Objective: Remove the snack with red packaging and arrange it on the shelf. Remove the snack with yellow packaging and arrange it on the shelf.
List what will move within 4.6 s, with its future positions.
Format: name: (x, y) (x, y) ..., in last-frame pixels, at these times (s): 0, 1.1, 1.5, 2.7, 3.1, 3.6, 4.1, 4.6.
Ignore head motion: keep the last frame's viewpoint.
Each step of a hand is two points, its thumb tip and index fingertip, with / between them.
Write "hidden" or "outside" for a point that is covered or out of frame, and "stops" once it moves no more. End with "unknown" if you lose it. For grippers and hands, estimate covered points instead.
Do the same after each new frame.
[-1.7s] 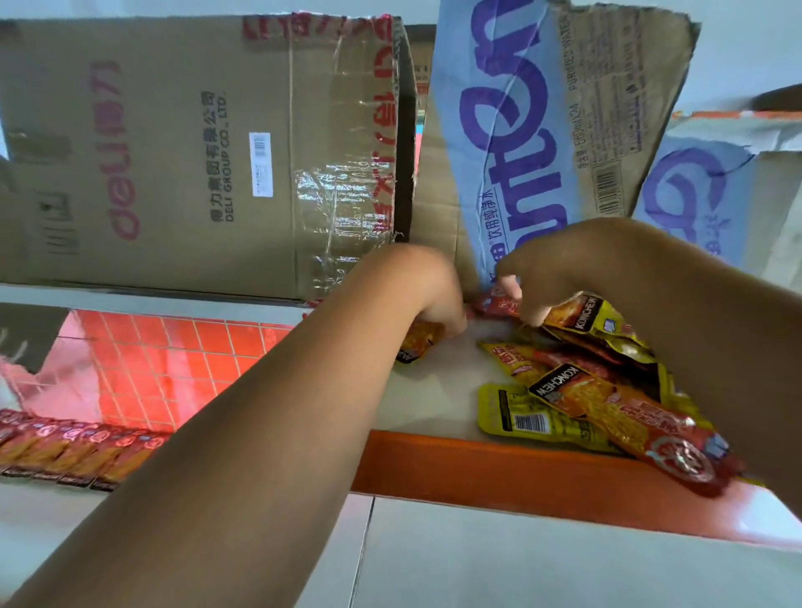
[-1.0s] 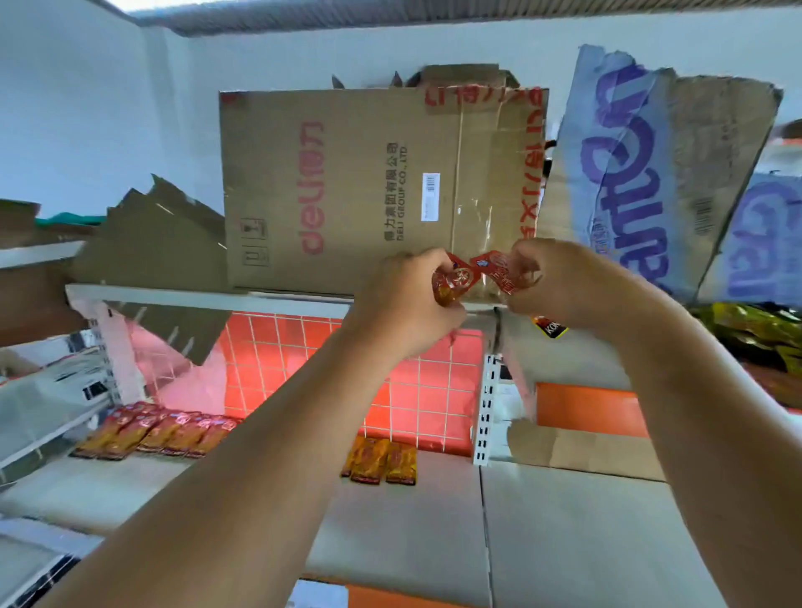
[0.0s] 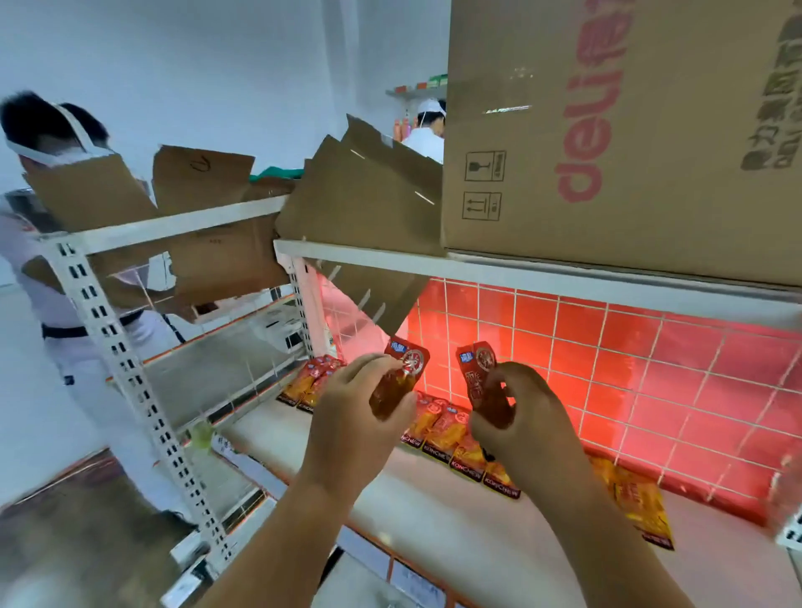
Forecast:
red Konchew snack packet: (397, 377) (344, 391) (349, 389) (346, 392) (346, 392) (343, 390) (338, 398) (338, 398)
red Konchew snack packet: (486, 386) (385, 425) (369, 417) (363, 406) stops
left hand: (413, 393)/(399, 365) (350, 398)/(346, 392) (356, 397)/(351, 389) (348, 400)/(349, 392) (347, 399)/(351, 390) (346, 394)/(351, 387) (404, 387)/(413, 371) (638, 419)/(646, 363)
right hand: (472, 418)/(483, 394) (367, 431)/(382, 416) (350, 418)/(367, 406) (354, 398)/(370, 392) (356, 408)/(370, 397) (358, 395)/(375, 390) (408, 384)/(427, 372) (714, 464)/(791, 401)

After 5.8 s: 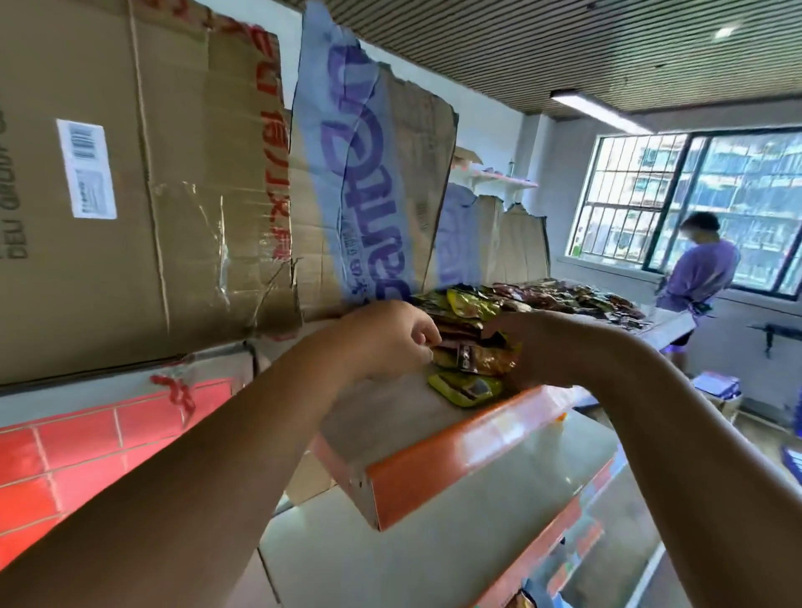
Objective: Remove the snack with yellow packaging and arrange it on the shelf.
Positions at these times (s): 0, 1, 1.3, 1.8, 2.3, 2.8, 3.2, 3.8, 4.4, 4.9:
yellow Konchew snack packet: hidden (421, 366) (407, 365) (366, 376) (366, 366) (368, 369) (363, 314) (78, 428) hidden outside
yellow Konchew snack packet: (465, 389) (465, 389) (460, 391) (431, 357) (420, 360) (420, 361) (421, 320) (246, 344) outside outside
red Konchew snack packet: (491, 360) (486, 313) hidden hidden hidden hidden hidden hidden hidden hidden
left hand: (431, 349)/(444, 338) (432, 357)/(429, 346) (451, 372)/(436, 353) (401, 369)/(382, 374) (388, 380)/(368, 339) (382, 383)/(364, 355) (376, 347)/(360, 298) (114, 485)/(69, 398) unknown
right hand: (502, 372)/(485, 342) (458, 324)/(451, 310) (496, 398)/(449, 372) (443, 343)/(449, 333) (424, 326)/(433, 335) (417, 369)/(416, 354) (420, 320)/(423, 306) (222, 362)/(237, 328) outside outside

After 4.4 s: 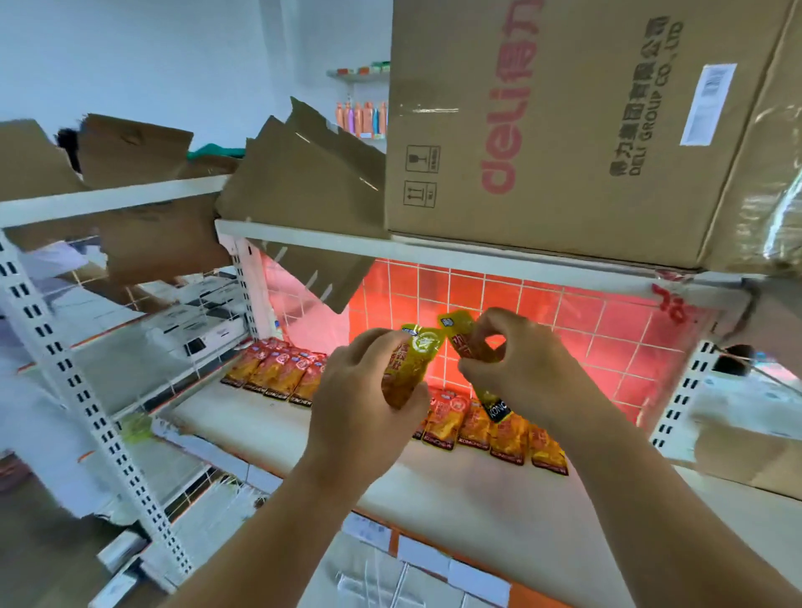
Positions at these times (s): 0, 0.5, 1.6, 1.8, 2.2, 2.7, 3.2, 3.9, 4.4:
yellow Konchew snack packet: (410, 365) (468, 398) (524, 482) (541, 472) (613, 487) (614, 473) (614, 470) (611, 460) (613, 463)
yellow Konchew snack packet: (476, 364) (523, 403) (576, 450) stops
left hand: (421, 384)/(407, 335) (476, 412)/(467, 378) (519, 506)/(526, 469) (548, 492)/(544, 463) (578, 512)/(582, 483) (576, 497)/(580, 462) (576, 491)/(567, 460) stops
right hand: (461, 361)/(474, 350) (507, 400)/(520, 381) (572, 440)/(588, 443) (554, 464)/(562, 467) (630, 484)/(623, 469) (596, 480)/(618, 466) (600, 472)/(618, 461) (577, 462)/(589, 449) (575, 464)/(591, 449)

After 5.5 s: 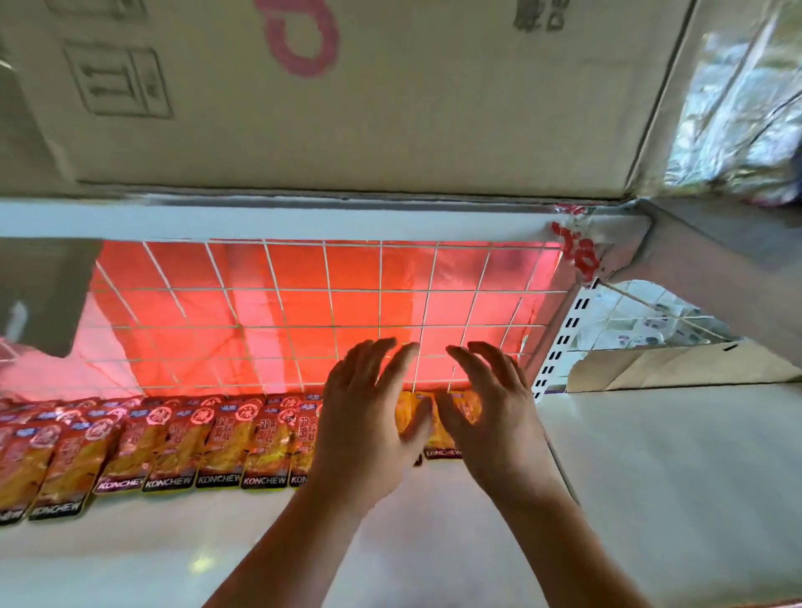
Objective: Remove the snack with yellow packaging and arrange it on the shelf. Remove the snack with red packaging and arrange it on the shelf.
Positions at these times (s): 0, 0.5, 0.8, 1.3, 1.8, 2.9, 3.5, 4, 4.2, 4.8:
left hand: (427, 399)/(414, 346) (645, 231)/(651, 141) outside outside outside outside outside outside outside outside
right hand: (441, 391)/(448, 346) (716, 209)/(769, 84) outside outside outside outside outside outside outside outside

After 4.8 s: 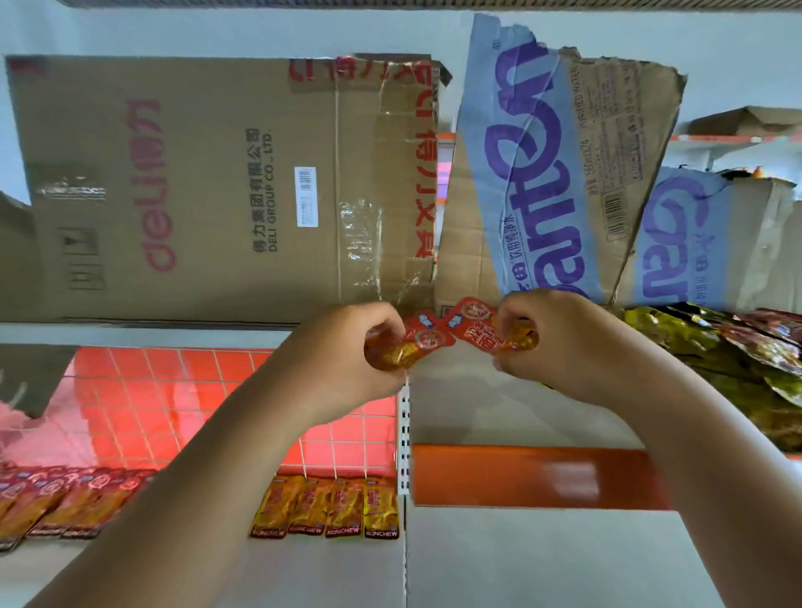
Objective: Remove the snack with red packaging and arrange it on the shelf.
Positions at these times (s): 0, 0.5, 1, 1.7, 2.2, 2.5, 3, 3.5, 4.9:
red Konchew snack packet: (409, 342) (35, 382) outside outside (42, 502) (54, 498) (52, 503) (49, 502) outside
red Konchew snack packet: (491, 328) (199, 344) (54, 450) (45, 493) (70, 507) (79, 511) (79, 509) (87, 510) hidden
left hand: (406, 375)/(407, 344) (93, 414)/(80, 383) outside outside (51, 520)/(58, 496) (73, 510)/(74, 494) (56, 526)/(73, 502) (52, 529)/(71, 507) (43, 465)/(68, 423)
right hand: (486, 357)/(501, 336) (204, 386)/(197, 364) (33, 481)/(57, 454) (23, 516)/(53, 496) (39, 511)/(89, 489) (55, 513)/(92, 500) (64, 508)/(97, 500) (61, 512)/(103, 500) (51, 463)/(98, 422)

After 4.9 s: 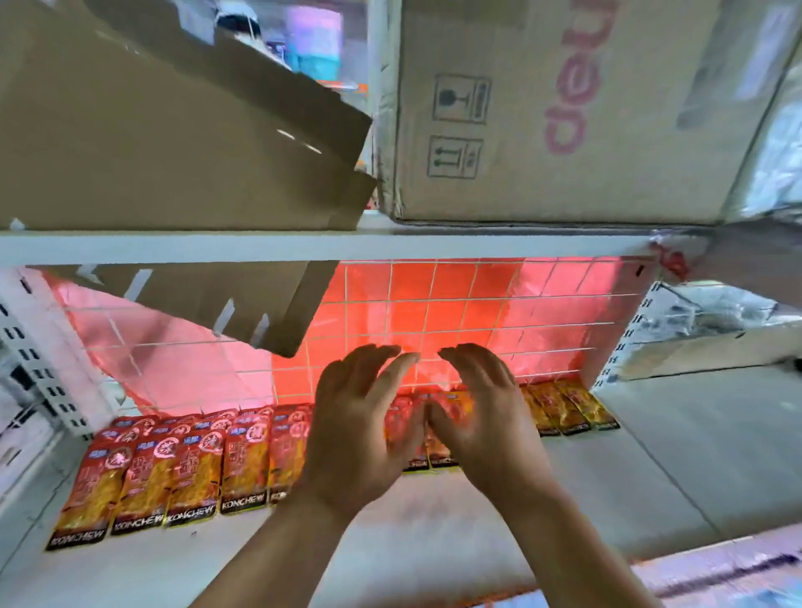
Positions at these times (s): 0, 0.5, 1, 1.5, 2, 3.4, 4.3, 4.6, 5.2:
left hand: (417, 405)/(414, 354) outside outside outside outside outside outside outside outside
right hand: (430, 401)/(437, 351) outside outside outside outside outside outside outside outside

